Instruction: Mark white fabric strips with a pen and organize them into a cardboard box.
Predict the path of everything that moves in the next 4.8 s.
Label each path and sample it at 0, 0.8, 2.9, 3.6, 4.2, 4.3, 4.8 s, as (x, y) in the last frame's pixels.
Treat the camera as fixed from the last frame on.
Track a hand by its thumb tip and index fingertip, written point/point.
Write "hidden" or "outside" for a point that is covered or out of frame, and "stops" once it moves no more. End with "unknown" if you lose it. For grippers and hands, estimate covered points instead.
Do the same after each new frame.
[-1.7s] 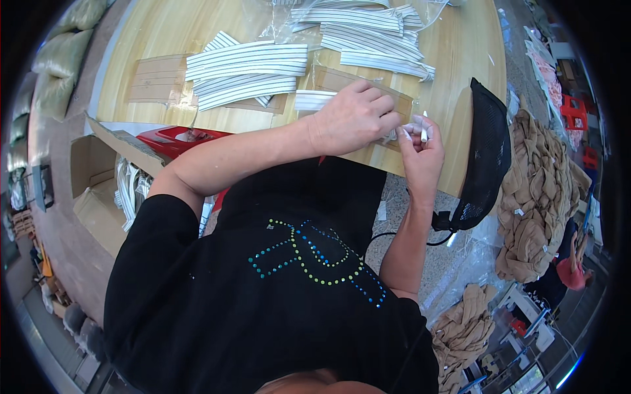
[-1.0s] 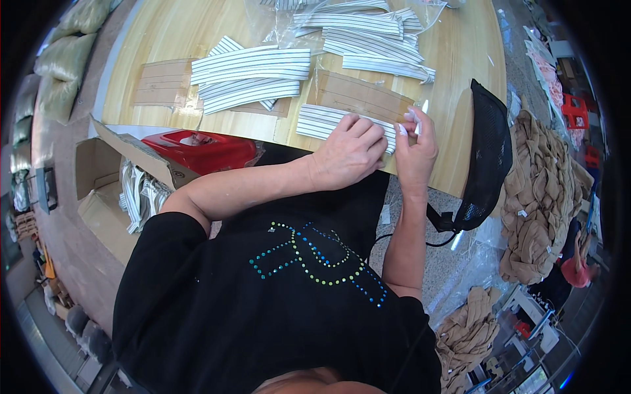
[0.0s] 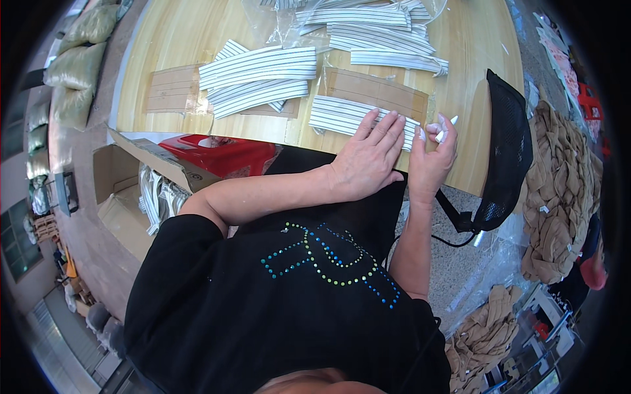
white marking pen: (446, 128) (435, 137) (471, 72) (440, 125) (435, 123) (435, 123) (439, 126)
white striped fabric strip: (363, 119) (365, 122) (254, 59) (260, 62) stops
white striped fabric strip: (398, 59) (398, 59) (398, 59) (362, 123) (357, 119) (357, 119) (363, 123)
left hand: (397, 179)/(400, 134) (395, 185)/(413, 146) (296, 75)/(307, 66) (386, 170)/(394, 141) (396, 135)/(394, 128) (395, 136)/(393, 129) (384, 159)/(396, 140)
right hand: (418, 131)/(439, 116) (425, 132)/(427, 123) (442, 68)/(454, 57) (418, 128)/(429, 113) (409, 138)/(417, 112) (414, 137)/(419, 113) (422, 130)/(429, 116)

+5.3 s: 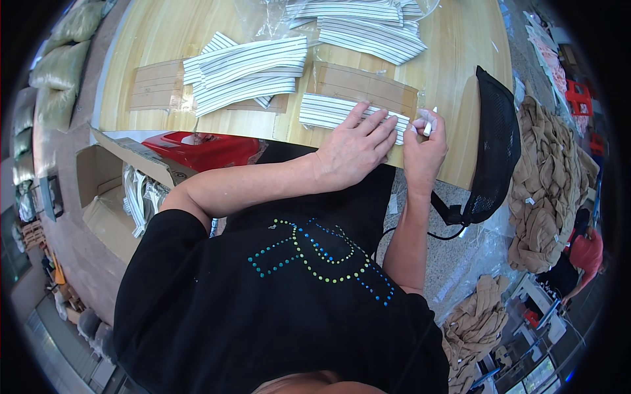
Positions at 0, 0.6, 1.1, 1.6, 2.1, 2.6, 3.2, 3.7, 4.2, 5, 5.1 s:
white marking pen: (430, 123) (435, 125) (424, 128) (412, 123) (382, 108) (414, 77) (461, 66) (452, 103) (421, 113) (430, 118) (431, 118)
white striped fabric strip: (353, 115) (354, 116) (354, 115) (351, 115) (346, 114) (347, 110) (253, 68) stops
white striped fabric strip: (372, 39) (372, 39) (372, 39) (372, 39) (372, 39) (372, 39) (375, 53) (379, 92) (345, 113) (348, 117) (348, 117)
left hand: (379, 157)/(391, 132) (381, 171)/(397, 140) (381, 173)/(397, 141) (380, 171)/(394, 148) (376, 167)/(384, 152) (379, 159)/(389, 147) (284, 71)/(293, 60) (377, 92)/(381, 79) (380, 162)/(393, 134) (381, 169)/(392, 132) (381, 169)/(391, 132)
right hand: (411, 128)/(421, 113) (428, 124)/(429, 112) (413, 127)/(417, 121) (397, 124)/(401, 118) (366, 110)/(371, 104) (389, 79)/(392, 72) (436, 67)/(451, 47) (426, 109)/(442, 86) (404, 120)/(413, 100) (403, 122)/(423, 105) (403, 122)/(423, 104)

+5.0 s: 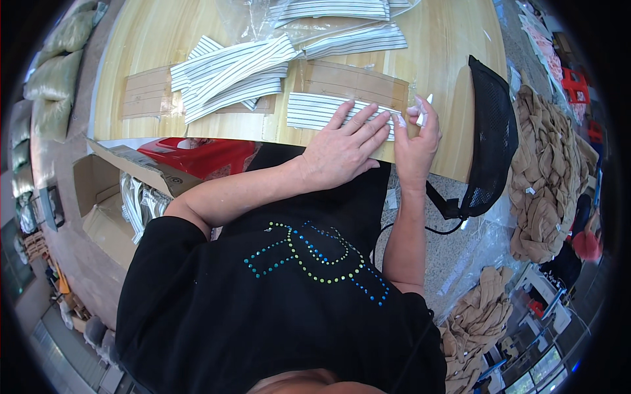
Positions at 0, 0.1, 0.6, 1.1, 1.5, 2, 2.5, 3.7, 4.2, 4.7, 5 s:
white marking pen: (424, 111) (425, 111) (436, 128) (414, 123) (418, 116) (380, 106) (382, 73) (419, 95) (424, 106) (436, 95) (429, 90)
white striped fabric strip: (339, 114) (340, 114) (345, 114) (345, 111) (344, 112) (343, 113) (339, 110) (258, 99) hidden hidden hidden
white striped fabric strip: (356, 40) (356, 40) (356, 40) (356, 40) (356, 40) (356, 40) (356, 40) (354, 85) (364, 91) (381, 76) (373, 75)
stack of striped fabric strips: (231, 79) (231, 79) (231, 79) (231, 79) (231, 79) (231, 79) (231, 79) (231, 79) (238, 75) (95, 140) (158, 202)
left hand: (376, 165)/(385, 128) (375, 165)/(384, 127) (375, 169)/(388, 129) (377, 171)/(396, 137) (377, 173)/(399, 138) (374, 169)/(381, 149) (380, 157)/(389, 139) (363, 124)/(376, 106) (250, 88)/(223, 44) (100, 158)/(97, 154) (164, 220)/(162, 217)
right hand: (396, 117)/(416, 98) (396, 116)/(416, 98) (421, 119)/(434, 108) (404, 122)/(408, 115) (403, 118)/(407, 116) (364, 111)/(369, 106) (367, 79)/(368, 70) (395, 111)/(401, 87) (403, 119)/(410, 93) (417, 108)/(424, 85) (410, 105)/(415, 82)

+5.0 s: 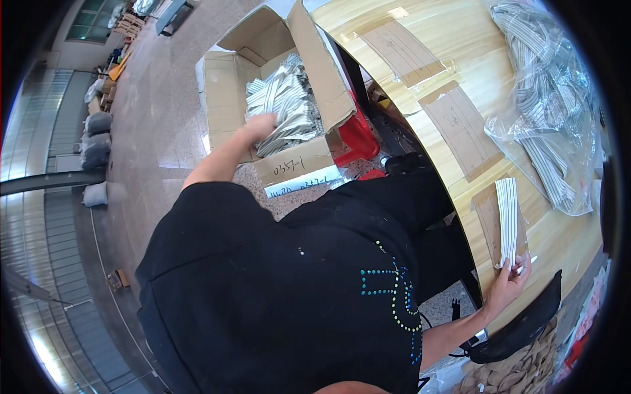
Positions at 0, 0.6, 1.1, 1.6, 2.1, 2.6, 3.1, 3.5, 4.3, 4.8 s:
white marking pen: (525, 265) (523, 272) (514, 278) (514, 276) (514, 276) (513, 281) (506, 275) (502, 253) (512, 225) (531, 218)
white striped fabric strip: (508, 220) (484, 231) (478, 228) (479, 222) (477, 222) (478, 224) (478, 226) (475, 220) (476, 218) (452, 116)
left hand: (271, 126)/(272, 122) (385, 130)/(395, 119) (481, 253)/(487, 253) (480, 251)/(489, 250) (469, 267)/(492, 259) (463, 275)/(489, 267) (463, 278)/(488, 273) (461, 271)/(469, 268) (471, 272)/(485, 270) (476, 144)/(482, 146)
right hand: (509, 261)/(525, 252) (502, 264)/(521, 260) (498, 265)/(516, 266) (499, 264)/(515, 265) (500, 265)/(517, 265) (509, 277)/(517, 273) (502, 269)/(506, 267) (500, 247)/(504, 245) (506, 220)/(508, 218) (547, 204)/(558, 184)

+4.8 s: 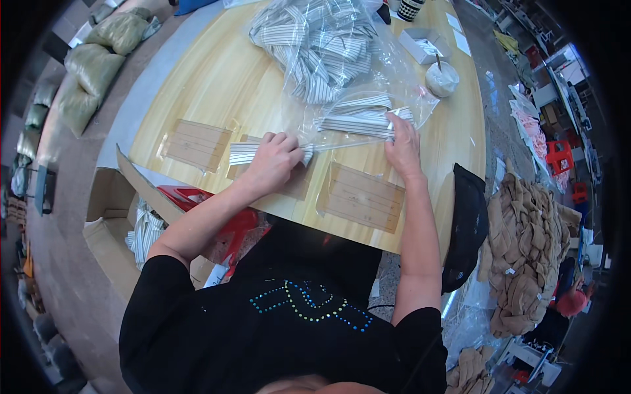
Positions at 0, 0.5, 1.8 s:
white marking pen: (384, 164) (396, 143) (414, 210)
white striped fabric strip: (268, 154) (255, 158) (255, 158)
white striped fabric strip: (363, 122) (374, 138) (349, 206)
left hand: (291, 162)/(297, 159) (362, 142)/(371, 126) (371, 248)/(382, 224)
right hand: (393, 138)/(389, 115) (395, 153)/(393, 135) (392, 218)/(409, 200)

